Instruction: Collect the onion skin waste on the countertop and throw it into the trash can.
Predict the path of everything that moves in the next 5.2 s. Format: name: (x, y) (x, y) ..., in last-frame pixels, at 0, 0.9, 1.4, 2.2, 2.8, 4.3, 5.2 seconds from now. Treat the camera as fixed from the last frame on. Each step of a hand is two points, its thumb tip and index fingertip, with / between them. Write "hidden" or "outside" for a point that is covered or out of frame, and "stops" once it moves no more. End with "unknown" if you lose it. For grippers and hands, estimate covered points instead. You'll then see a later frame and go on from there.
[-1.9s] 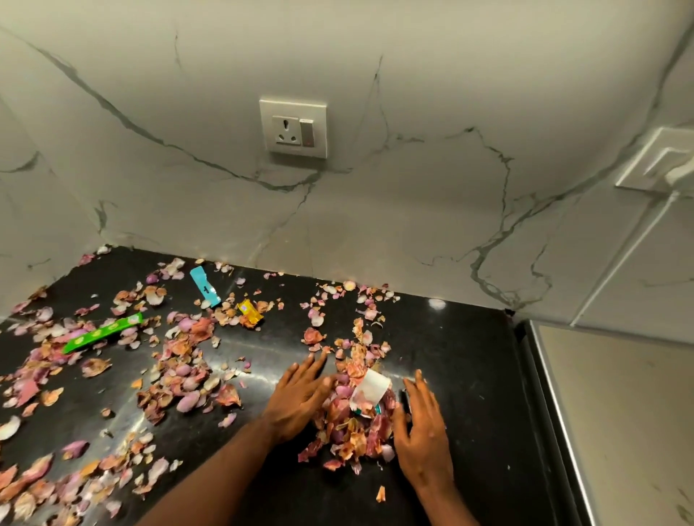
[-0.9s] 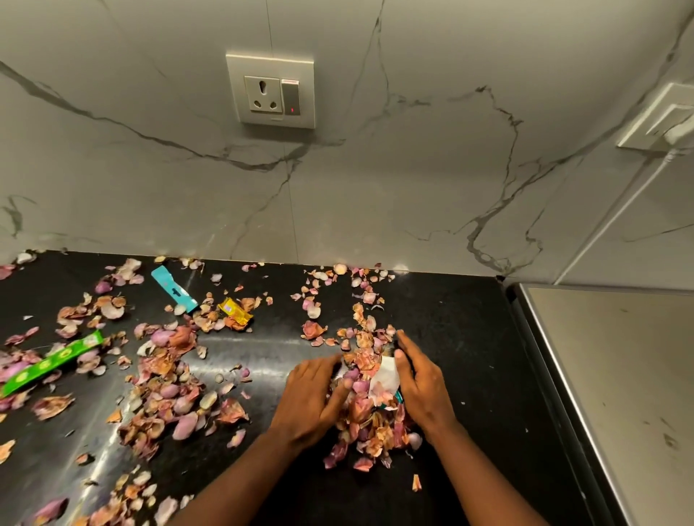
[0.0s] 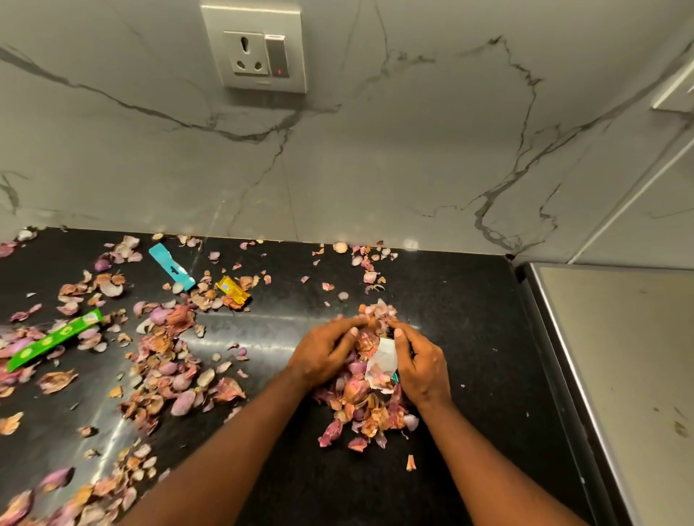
left hand: (353, 330)/(367, 317) (310, 314)/(303, 286) (366, 350)/(374, 331) (332, 316)/(335, 298) (365, 256)/(336, 235) (398, 245)/(400, 267) (366, 308)/(378, 309)
right hand: (400, 331)/(393, 319) (403, 333)/(391, 328) (403, 333)/(391, 330) (406, 332)/(392, 332) (405, 328)/(395, 325) (406, 328)/(396, 328) (422, 330)/(410, 343)

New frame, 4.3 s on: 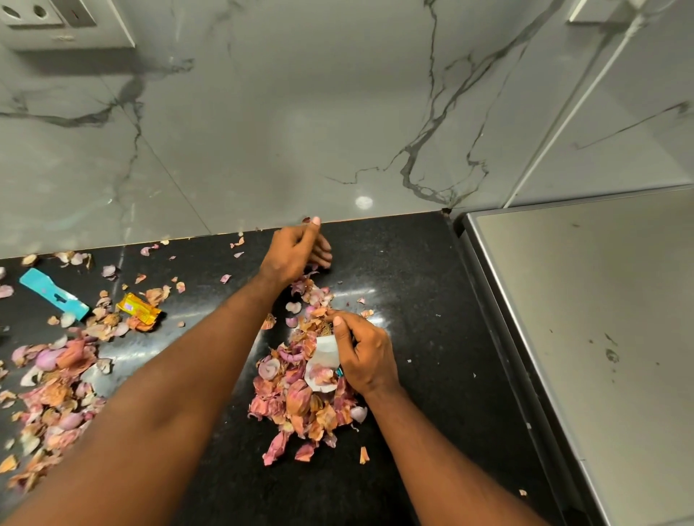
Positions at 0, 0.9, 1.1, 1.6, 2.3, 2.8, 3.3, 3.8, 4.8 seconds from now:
pile of onion skins with a wrapper: (307, 385) (314, 377) (316, 365) (324, 392) (307, 379) (268, 382) (178, 483) outside outside
left hand: (320, 224)/(329, 246) (287, 309)/(305, 303) (265, 337)/(258, 309) (304, 401)/(305, 372) (267, 392)/(283, 389) (215, 405)/(227, 398) outside outside outside
right hand: (340, 317)/(331, 317) (356, 318)/(347, 332) (336, 306)/(346, 287) (311, 376)/(299, 362) (295, 387)/(286, 379) (240, 392)/(236, 388) (136, 522)/(126, 515) outside outside

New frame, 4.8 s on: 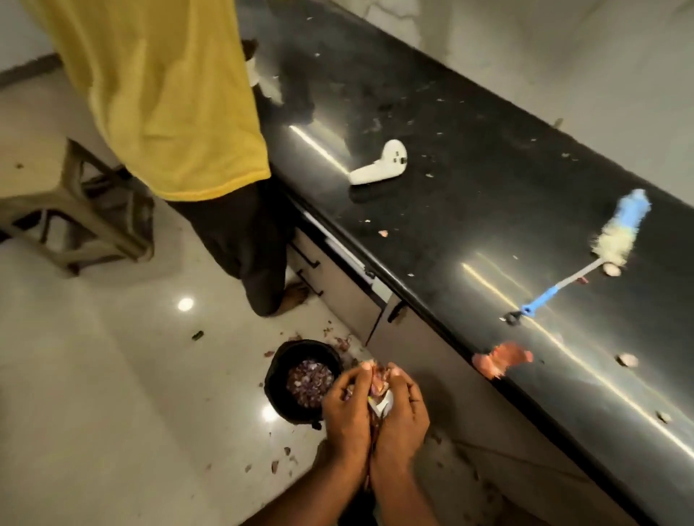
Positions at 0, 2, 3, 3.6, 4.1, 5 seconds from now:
pile of onion skins with a wrapper: (378, 390) (311, 372) (311, 372) (311, 372) hidden hidden
left hand: (369, 369)/(377, 368) (259, 361)/(289, 358) (328, 395)/(340, 389) outside outside outside
right hand: (391, 377)/(386, 369) (304, 378)/(303, 371) (362, 384)/(355, 376) outside outside outside

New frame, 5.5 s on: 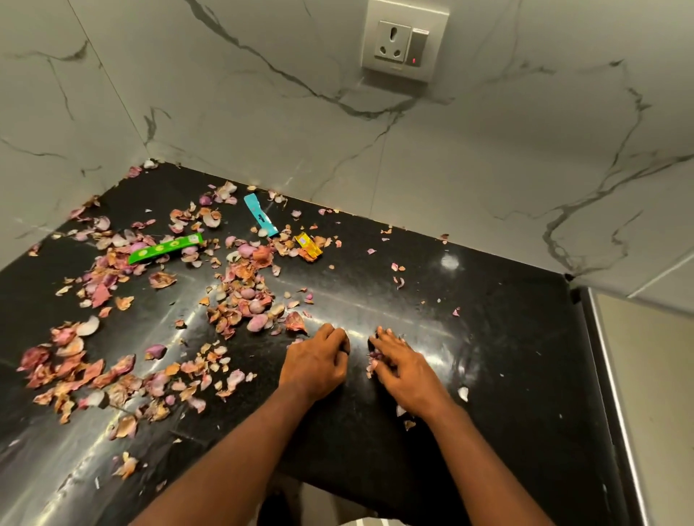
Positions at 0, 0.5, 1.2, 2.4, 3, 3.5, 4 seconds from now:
small handful of onion skins: (378, 363) (387, 377) (385, 387) (356, 372) (403, 384) (444, 394) (484, 415)
left hand: (344, 350)/(344, 346) (342, 354)/(343, 350) (343, 368)/(346, 364) (325, 360)/(330, 354) (323, 360)/(330, 356) (327, 358)/(332, 355) (426, 386)/(403, 334)
right hand: (375, 360)/(371, 335) (400, 371)/(395, 348) (424, 389)/(455, 372) (335, 374)/(345, 345) (404, 353)/(415, 360) (461, 347)/(452, 384) (506, 377)/(493, 410)

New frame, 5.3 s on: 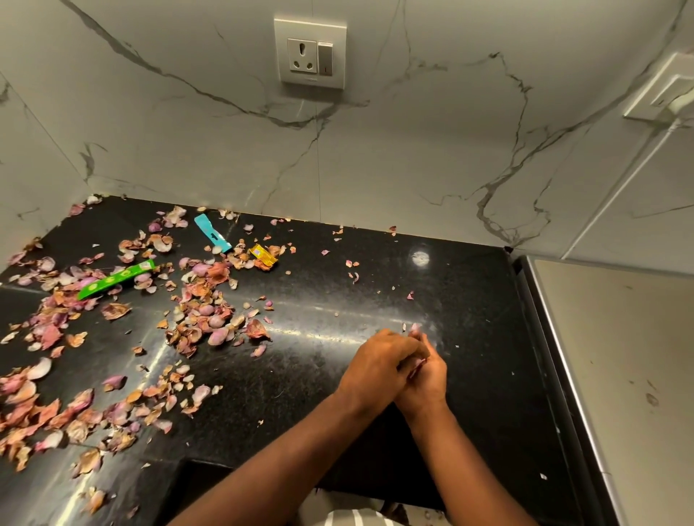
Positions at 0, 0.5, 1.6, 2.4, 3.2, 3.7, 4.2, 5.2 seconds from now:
small handful of onion skins: (416, 367) (429, 362) (446, 361) (425, 364) (397, 357) (337, 341) (300, 340) (265, 382)
left hand: (413, 359)/(425, 353) (363, 364)/(353, 328) (402, 362)/(402, 354) (372, 388)/(379, 385) (377, 362)/(386, 333) (326, 323)/(353, 325) (293, 319)/(308, 323) (251, 351)/(257, 354)
right hand: (414, 331)/(405, 332) (451, 338)/(443, 348) (467, 339)/(463, 349) (443, 338)/(437, 346) (409, 333)/(399, 333) (341, 322)/(333, 319) (306, 353)/(293, 319) (301, 398)/(296, 369)

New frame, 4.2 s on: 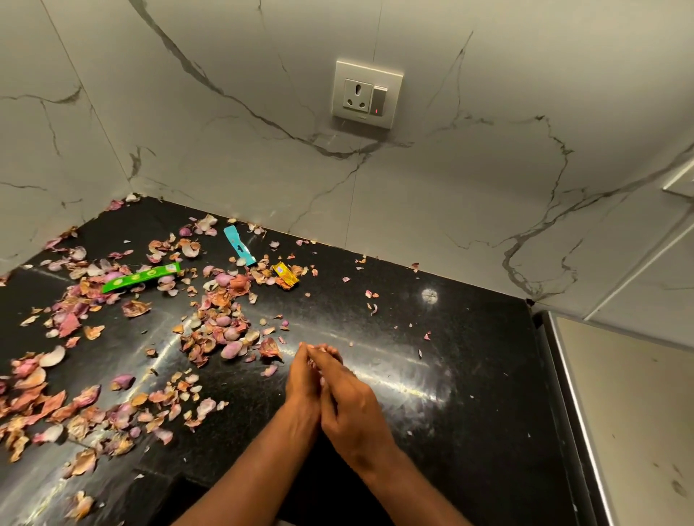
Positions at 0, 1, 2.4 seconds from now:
small handful of onion skins: (316, 367) (273, 405) (280, 410)
left hand: (310, 344)/(325, 350) (263, 370)/(269, 374) (276, 366)/(281, 372)
right hand: (323, 381)/(313, 344) (308, 428)/(305, 396) (374, 435)/(380, 420)

